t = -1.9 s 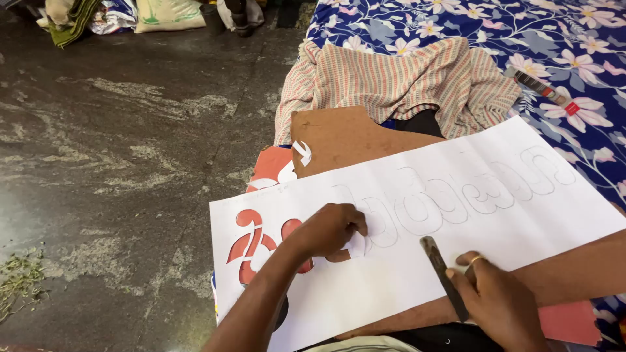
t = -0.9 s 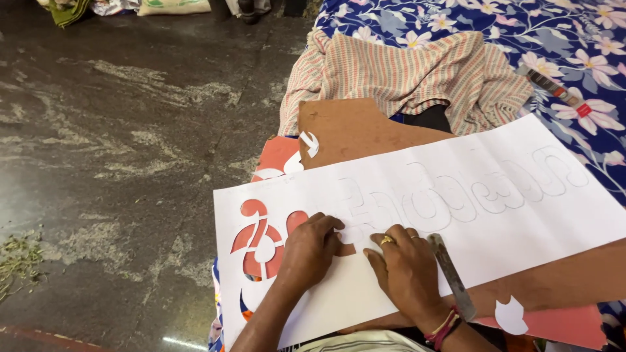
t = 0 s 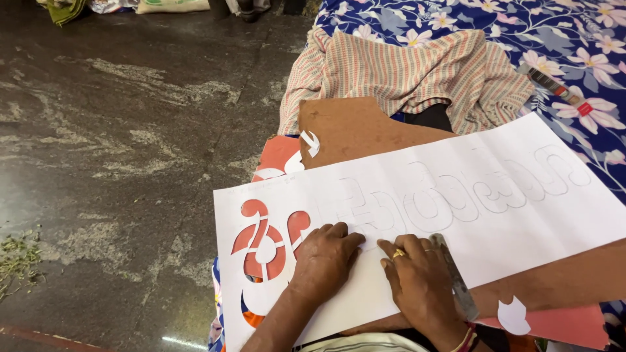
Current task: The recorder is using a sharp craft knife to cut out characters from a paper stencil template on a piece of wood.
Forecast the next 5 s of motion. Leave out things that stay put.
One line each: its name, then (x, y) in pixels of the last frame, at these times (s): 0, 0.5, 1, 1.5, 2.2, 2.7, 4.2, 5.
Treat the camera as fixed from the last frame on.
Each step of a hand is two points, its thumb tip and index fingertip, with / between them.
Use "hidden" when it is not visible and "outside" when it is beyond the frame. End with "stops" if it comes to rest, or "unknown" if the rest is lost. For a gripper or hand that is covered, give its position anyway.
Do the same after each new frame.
left hand: (355, 249)/(360, 242) (354, 250)/(357, 244) (355, 252)/(356, 244) (356, 251)/(357, 246) (355, 251)/(357, 245) (336, 248)/(348, 239) (341, 258)/(358, 248) (340, 258)/(358, 247)
right hand: (383, 262)/(381, 244) (383, 265)/(387, 251) (383, 265)/(387, 253) (383, 266)/(386, 249) (387, 265)/(384, 246) (384, 265)/(387, 254) (403, 255)/(398, 236) (381, 239)/(376, 234)

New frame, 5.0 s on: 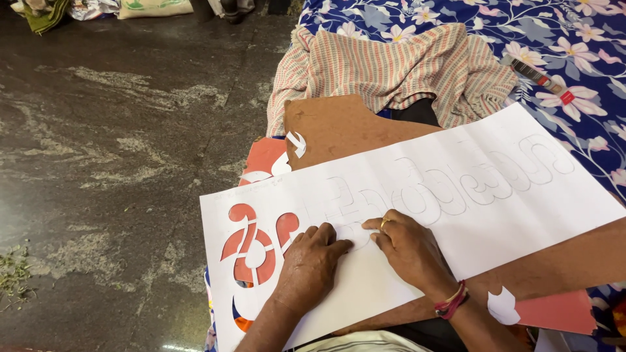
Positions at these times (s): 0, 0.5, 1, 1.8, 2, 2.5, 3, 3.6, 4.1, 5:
small rounded white paper cutout: (354, 236) (353, 235) (354, 236) (353, 237) (353, 237) (347, 235) (343, 234) (326, 230) (333, 236) (350, 238)
left hand: (333, 256)/(350, 245) (333, 256)/(350, 245) (334, 256)/(351, 244) (334, 257)/(350, 246) (333, 258)/(350, 246) (330, 248)/(338, 234) (329, 245)/(335, 233) (312, 238)/(317, 224) (308, 257)/(322, 244) (332, 262)/(350, 246)
right hand: (373, 235)/(368, 231) (368, 240)/(365, 230) (390, 235)/(380, 230) (385, 260)/(369, 237) (383, 259)/(368, 238) stops

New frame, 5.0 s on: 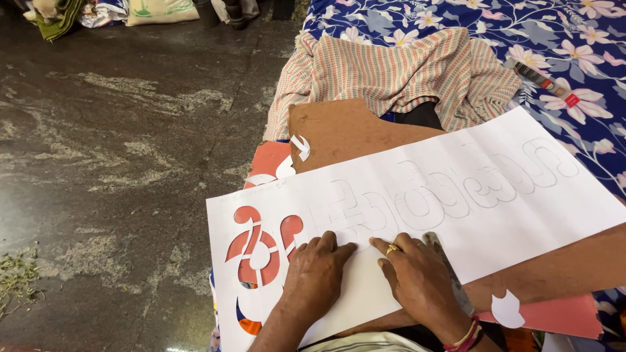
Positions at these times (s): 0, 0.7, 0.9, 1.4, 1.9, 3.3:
small rounded white paper cutout: (352, 239) (357, 238) (358, 239) (359, 241) (360, 241) (315, 230)
left hand: (334, 263)/(352, 247) (336, 248)/(348, 234) (345, 247)/(355, 234) (347, 250)/(357, 238) (347, 251)/(358, 239) (303, 242)/(309, 225)
right hand: (382, 263)/(372, 239) (382, 261)/(372, 237) (382, 262)/(372, 237) (382, 262)/(374, 238) (383, 262)/(373, 238) (453, 306)/(463, 279)

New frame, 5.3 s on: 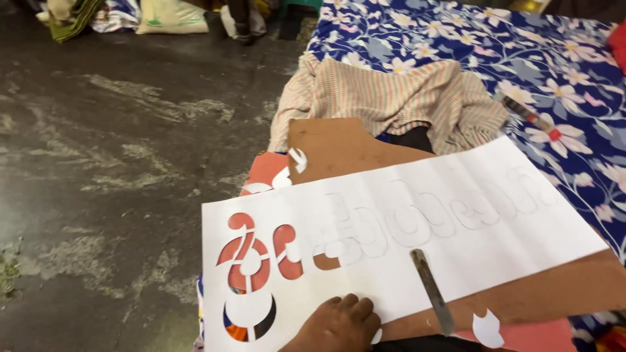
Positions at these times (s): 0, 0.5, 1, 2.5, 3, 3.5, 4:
red pencil: hidden hidden hidden (440, 249) (434, 249) (431, 259) (403, 256)
small rounded white paper cutout: (377, 335) (347, 293) (317, 248) (333, 262) (350, 252) (370, 257) (350, 257)
left hand: (367, 336)/(361, 331) (326, 284)/(330, 275) (311, 251)/(312, 260) (321, 256)/(325, 254) (330, 259)/(333, 256) (356, 253)/(364, 256) (332, 264)/(345, 247)

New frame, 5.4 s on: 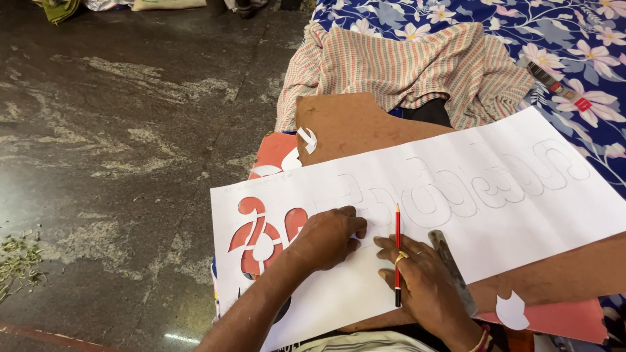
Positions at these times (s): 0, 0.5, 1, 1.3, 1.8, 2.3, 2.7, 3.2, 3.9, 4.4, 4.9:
red pencil: (398, 254) (399, 258) (399, 258) (400, 256) (401, 257) (400, 258) (409, 258) (438, 243) (415, 252) (412, 255) (390, 257)
right hand: (381, 270)/(379, 245) (383, 276)/(383, 259) (384, 275)/(383, 259) (385, 275)/(384, 259) (385, 275)/(382, 254) (385, 276)/(385, 261) (394, 271)/(390, 252) (430, 239)/(417, 232) (403, 251)/(399, 241) (403, 254)/(399, 242) (380, 266)/(379, 241)

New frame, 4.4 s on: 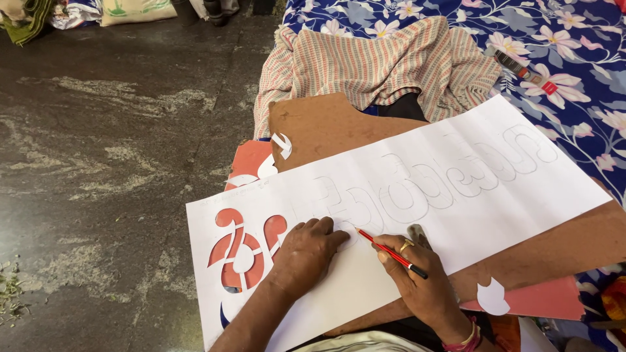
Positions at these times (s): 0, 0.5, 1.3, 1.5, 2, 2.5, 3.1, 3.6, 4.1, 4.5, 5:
red pencil: (390, 253) (369, 258) (371, 259) (371, 259) (371, 259) (371, 260) (364, 255) (516, 292) (518, 291) (477, 263) (407, 260)
small rounded white paper cutout: (347, 236) (344, 238) (325, 242) stops
pointed white paper cutout: (492, 297) (492, 297) (492, 297) (492, 297) (492, 297) (492, 297) (492, 297) (474, 300) (485, 298) (440, 275) (377, 273)
left hand: (332, 246)/(345, 237) (335, 249)/(345, 241) (211, 252)/(214, 245) (224, 251)/(226, 243) (239, 252)/(242, 241) (239, 253)/(240, 243) (232, 258)/(233, 247) (224, 257)/(223, 249) (242, 259)/(241, 248) (328, 297)/(335, 272) (365, 292)/(367, 281)
right hand: (381, 253)/(377, 242) (360, 267)/(358, 242) (363, 273)/(358, 243) (363, 272)/(358, 242) (362, 273)/(357, 243) (363, 274)/(358, 240) (358, 269)/(354, 241) (487, 300)/(484, 273) (489, 298)/(495, 278) (449, 271)/(451, 249) (388, 264)/(383, 254)

